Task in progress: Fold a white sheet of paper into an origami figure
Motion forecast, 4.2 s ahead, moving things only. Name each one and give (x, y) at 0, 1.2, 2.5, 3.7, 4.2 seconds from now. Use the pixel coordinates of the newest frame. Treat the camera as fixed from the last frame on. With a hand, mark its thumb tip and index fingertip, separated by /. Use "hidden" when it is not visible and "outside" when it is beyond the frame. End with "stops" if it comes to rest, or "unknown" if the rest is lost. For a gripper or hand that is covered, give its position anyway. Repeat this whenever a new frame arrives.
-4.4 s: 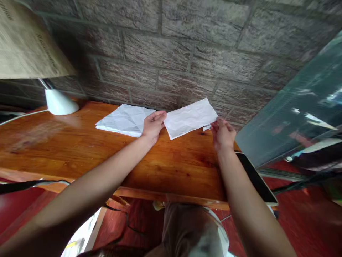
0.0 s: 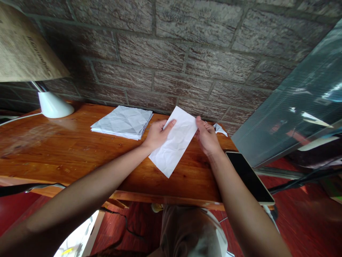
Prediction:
folded white sheet of paper: (175, 141) (186, 126) (188, 106) (202, 112) (200, 114)
left hand: (176, 121)/(172, 132) (182, 129)/(179, 133) (177, 125)/(175, 121) (174, 122)/(172, 120) (174, 120)/(172, 121)
right hand: (198, 115)/(189, 123) (187, 124)/(186, 122) (181, 134)/(182, 130) (185, 128)/(186, 124) (184, 128)/(186, 123)

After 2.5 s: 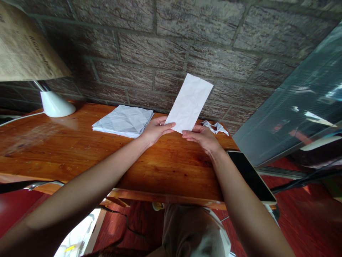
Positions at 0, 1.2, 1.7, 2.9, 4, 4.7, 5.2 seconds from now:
folded white sheet of paper: (189, 104) (203, 110) (201, 112) (202, 113) (200, 110) (198, 115) (171, 142)
left hand: (178, 124)/(176, 119) (175, 120)/(172, 118) (175, 119)/(172, 120) (174, 115)/(173, 116) (176, 119)/(174, 119) (179, 124)/(178, 124) (175, 118)/(176, 123)
right hand: (182, 133)/(182, 128) (186, 127)/(187, 122) (185, 126)/(187, 122) (184, 127)/(188, 121) (195, 117)/(197, 120) (215, 113)/(217, 114) (187, 125)/(186, 126)

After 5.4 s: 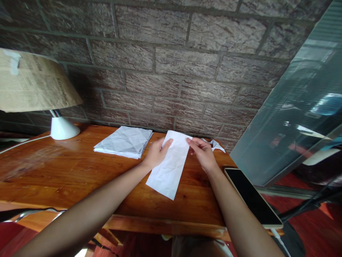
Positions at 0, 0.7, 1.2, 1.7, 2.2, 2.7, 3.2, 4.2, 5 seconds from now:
folded white sheet of paper: (170, 163) (169, 170) (177, 158) (173, 146) (177, 146) (181, 135) (185, 133) (180, 142) (182, 156)
left hand: (172, 140)/(173, 145) (169, 137)/(164, 147) (180, 150)/(179, 150) (175, 142)/(173, 140) (179, 150)/(178, 144) (178, 150)/(178, 146) (179, 152)/(179, 147) (179, 150)/(178, 148) (173, 149)/(172, 145)
right hand: (187, 140)/(185, 143) (184, 141)/(182, 145) (198, 133)/(191, 138) (177, 146)/(173, 148) (181, 143)/(178, 147) (182, 143)/(182, 145) (188, 140)/(188, 141) (183, 143)/(181, 143) (182, 150)/(185, 147)

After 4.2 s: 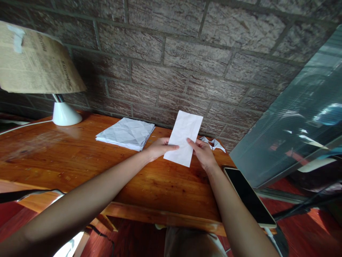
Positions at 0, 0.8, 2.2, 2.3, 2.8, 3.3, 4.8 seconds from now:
folded white sheet of paper: (183, 138) (184, 152) (177, 148) (179, 145) stops
left hand: (181, 146)/(181, 144) (176, 145)/(175, 140) (177, 138)/(173, 143) (178, 138)/(175, 141) (176, 133)/(177, 140) (175, 132)/(176, 140) (183, 152)/(183, 149)
right hand: (186, 139)/(183, 139) (185, 146)/(187, 144) (183, 141)/(180, 148) (184, 140)/(182, 147) (182, 139)/(184, 155) (186, 137)/(188, 153) (186, 137)/(189, 154)

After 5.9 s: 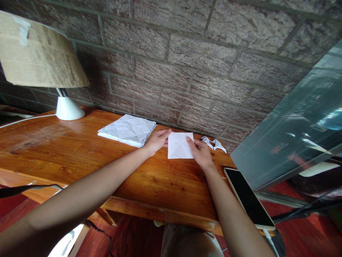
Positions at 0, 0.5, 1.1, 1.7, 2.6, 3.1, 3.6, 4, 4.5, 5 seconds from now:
folded white sheet of paper: (181, 146) (185, 144) (184, 145) (180, 145) (179, 145) (172, 134) (171, 136) (178, 145) (177, 150) (179, 151)
left hand: (174, 129)/(174, 135) (177, 133)/(179, 130) (177, 141)/(179, 132) (175, 138)/(177, 136) (169, 140)/(175, 132) (176, 133)/(177, 132) (174, 133)/(175, 132) (175, 139)/(176, 133) (173, 140)/(179, 133) (175, 141)/(182, 137)
right hand: (187, 137)/(187, 148) (192, 135)/(191, 147) (191, 136)/(189, 147) (189, 135)/(187, 132) (183, 144)/(185, 134) (184, 138)/(185, 128) (191, 138)/(183, 129) (189, 135)/(186, 136) (185, 137)/(182, 141) (189, 133)/(182, 144)

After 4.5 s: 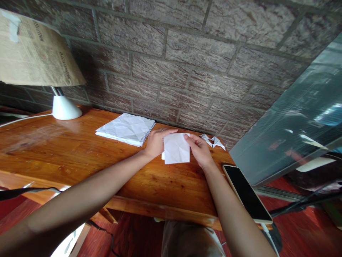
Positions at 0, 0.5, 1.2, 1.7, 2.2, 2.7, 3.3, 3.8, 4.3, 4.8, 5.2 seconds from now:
folded white sheet of paper: (177, 148) (179, 149) (179, 150) (176, 151) (176, 151) (176, 149) (176, 144) (173, 142) (180, 140) (180, 152) (179, 145)
right hand: (185, 135)/(182, 139) (189, 131)/(182, 142) (189, 131)/(186, 144) (190, 132)/(187, 140) (188, 134)/(185, 141) (187, 133)/(183, 141) (187, 138)/(185, 130) (180, 145)/(178, 137) (182, 139)/(180, 139) (182, 144)/(181, 139) (182, 138)/(181, 138)

